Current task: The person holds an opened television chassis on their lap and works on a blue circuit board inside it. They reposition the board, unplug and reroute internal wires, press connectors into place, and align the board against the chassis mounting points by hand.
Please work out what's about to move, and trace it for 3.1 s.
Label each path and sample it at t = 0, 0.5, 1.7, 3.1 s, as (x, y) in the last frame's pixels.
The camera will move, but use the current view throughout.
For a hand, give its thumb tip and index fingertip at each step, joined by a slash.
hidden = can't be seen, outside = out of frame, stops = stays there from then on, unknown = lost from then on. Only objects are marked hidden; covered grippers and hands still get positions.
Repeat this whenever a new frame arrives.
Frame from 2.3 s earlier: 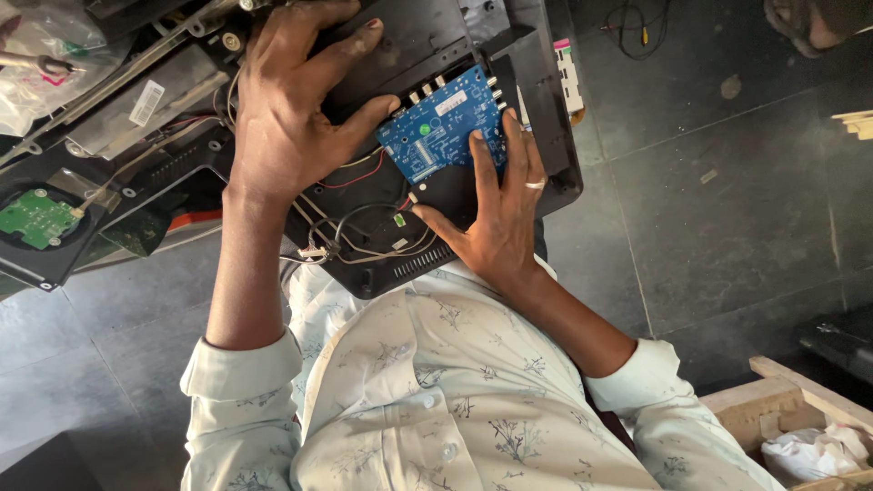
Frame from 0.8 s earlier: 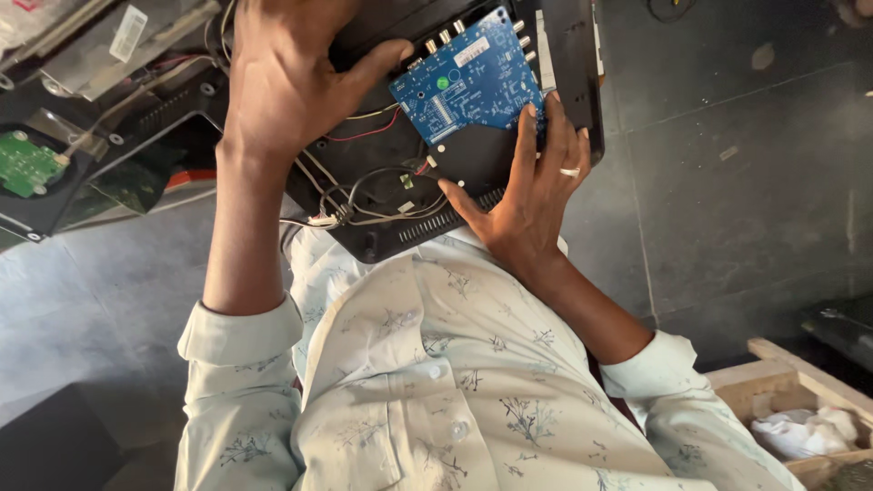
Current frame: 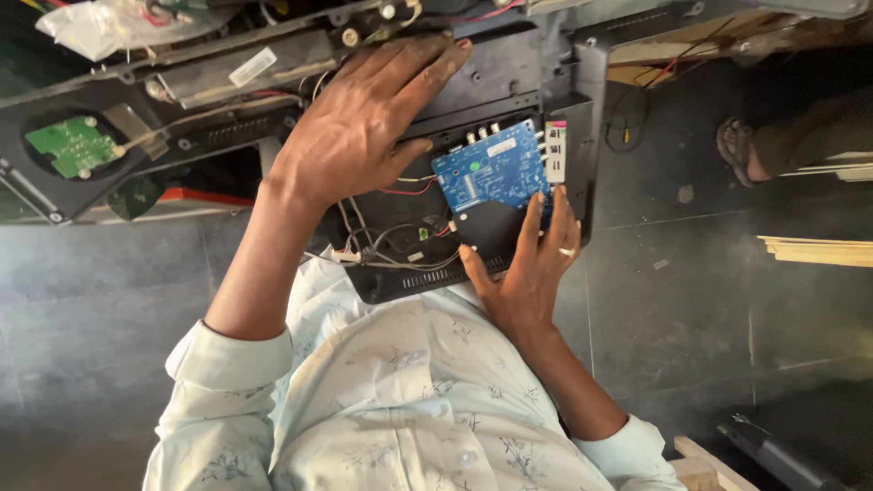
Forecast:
black television chassis: (430, 123) (429, 127) (410, 145) (402, 144)
blue circuit board: (492, 177) (501, 182) (502, 193) (502, 193)
left hand: (424, 150)/(462, 48) (409, 152)/(421, 62) (321, 200)/(268, 177) (311, 131)/(349, 141)
right hand: (464, 251)/(540, 196) (472, 253)/(546, 197) (543, 112)/(509, 110) unknown

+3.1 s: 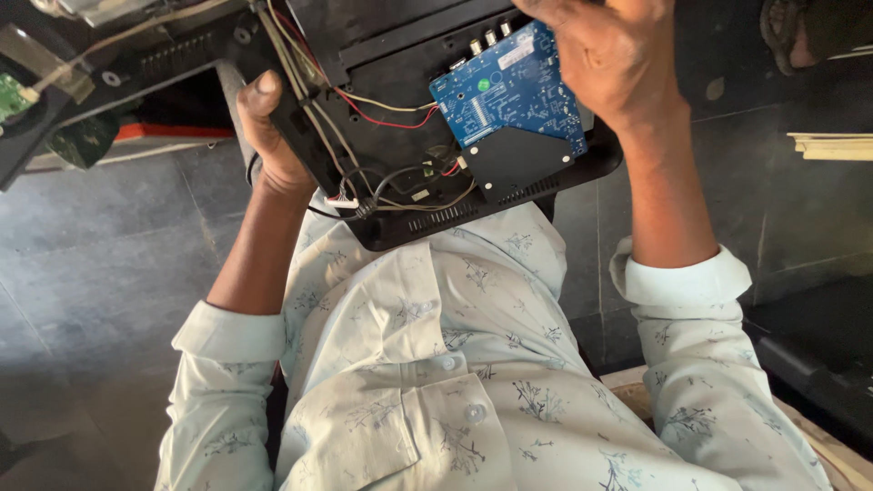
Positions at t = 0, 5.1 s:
black television chassis: (382, 48) (399, 72)
left hand: (263, 39)/(315, 49) (250, 91)/(296, 84)

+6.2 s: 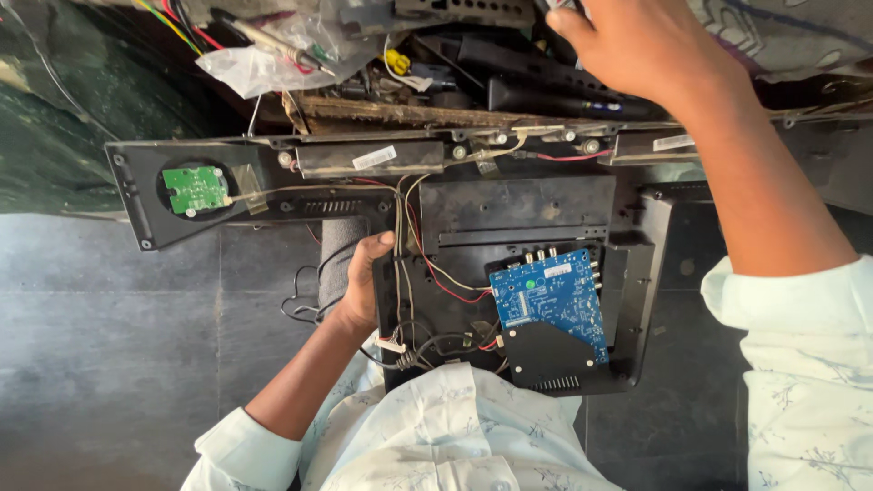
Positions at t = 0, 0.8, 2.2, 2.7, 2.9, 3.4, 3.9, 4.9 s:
black television chassis: (471, 232) (469, 235) (478, 238) (469, 245) (465, 241) (454, 225) (483, 239) (483, 239)
black port cover strip with holes: hidden hidden hidden hidden hidden (662, 284) (639, 294) (632, 328)
grey perforated bracket: (464, 11) hidden hidden (435, 58) hidden hidden hidden hidden
left hand: (394, 217)/(433, 233) (373, 232)/(396, 230) (395, 219)/(429, 233) (387, 224)/(415, 233) (375, 229)/(399, 225) (348, 224)/(380, 217) (401, 291)/(357, 267) (614, 334)/(608, 331)

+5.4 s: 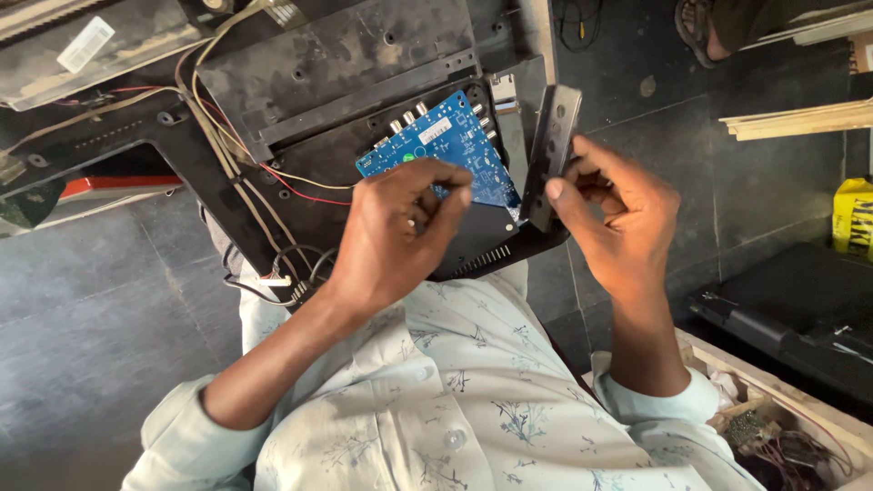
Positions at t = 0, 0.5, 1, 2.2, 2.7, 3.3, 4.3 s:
blue circuit board: (443, 153) (443, 153) (443, 153) (443, 153) (435, 173) (443, 173) (436, 185)
black port cover strip with holes: (550, 157) (565, 148) (540, 131) (562, 201) (557, 131) (523, 139) (519, 134)
left hand: (464, 195)/(465, 182) (488, 229)/(484, 191) (487, 94)/(504, 55) (555, 133)/(565, 135) (417, 210)/(387, 157) (429, 261)/(381, 142) (408, 248)/(381, 180)
right hand: (553, 185)/(571, 138) (560, 182)/(583, 147) (572, 206)/(602, 154) (581, 184)/(591, 169) (579, 151)/(578, 145) (536, 156)/(541, 146) (534, 157)/(540, 150)

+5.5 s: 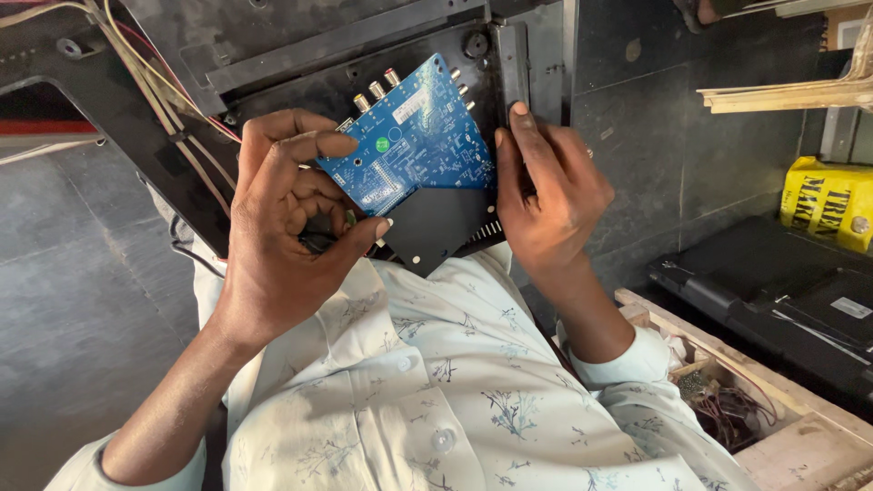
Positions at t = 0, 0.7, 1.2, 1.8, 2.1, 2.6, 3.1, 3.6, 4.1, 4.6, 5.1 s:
black television chassis: (280, 68) (280, 68) (280, 68) (278, 64) (283, 50) stops
blue circuit board: (412, 153) (412, 152) (400, 154) (385, 156) (382, 155) (385, 152) (392, 152) (398, 153) stops
black port cover strip with holes: (513, 89) (511, 99) (500, 92) (482, 88) (478, 94) (598, 96) (547, 127) (568, 120) (562, 116) (551, 91) (511, 101)
left hand: (381, 224)/(351, 147) (380, 221)/(351, 144) (371, 222)/(338, 145) (356, 214)/(325, 136) (353, 216)/(321, 137) (353, 214)/(322, 135) (358, 211)/(326, 132) (361, 207)/(332, 126) stops
right hand: (504, 131)/(516, 101) (515, 132)/(517, 111) (479, 146)/(582, 89) (455, 61)/(473, 10) (522, 74)/(522, 54) (573, 138)/(618, 103) (546, 134)/(577, 123) (579, 128)/(626, 84) (586, 138)/(589, 103) (588, 149)/(559, 195) (536, 156)/(512, 186)

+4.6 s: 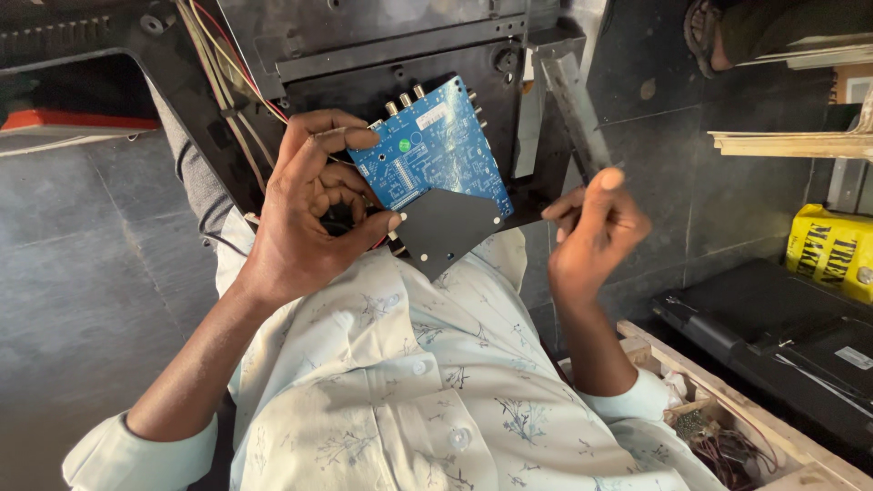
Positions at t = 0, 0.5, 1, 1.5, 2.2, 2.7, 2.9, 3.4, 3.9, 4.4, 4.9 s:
black port cover strip with holes: (577, 120) (538, 127) (528, 126) (526, 120) (528, 109) stops
left hand: (393, 219)/(375, 137) (392, 217)/(375, 138) (389, 219)/(367, 137) (392, 219)/(371, 139) (390, 215)/(369, 135) (390, 215)/(369, 135) (389, 216)/(369, 135) (388, 215)/(368, 135) (394, 195)/(394, 126) (484, 167)/(499, 117) (472, 163)/(485, 117)
right hand: (610, 177)/(577, 219) (558, 180)/(531, 207) (526, 174)/(550, 167) (514, 170)/(547, 144) (512, 155)/(530, 142) (518, 146)/(534, 156) (510, 140)/(527, 154) (503, 140)/(544, 93) (506, 144)/(521, 117) (498, 150)/(511, 114) (518, 131)/(509, 111)

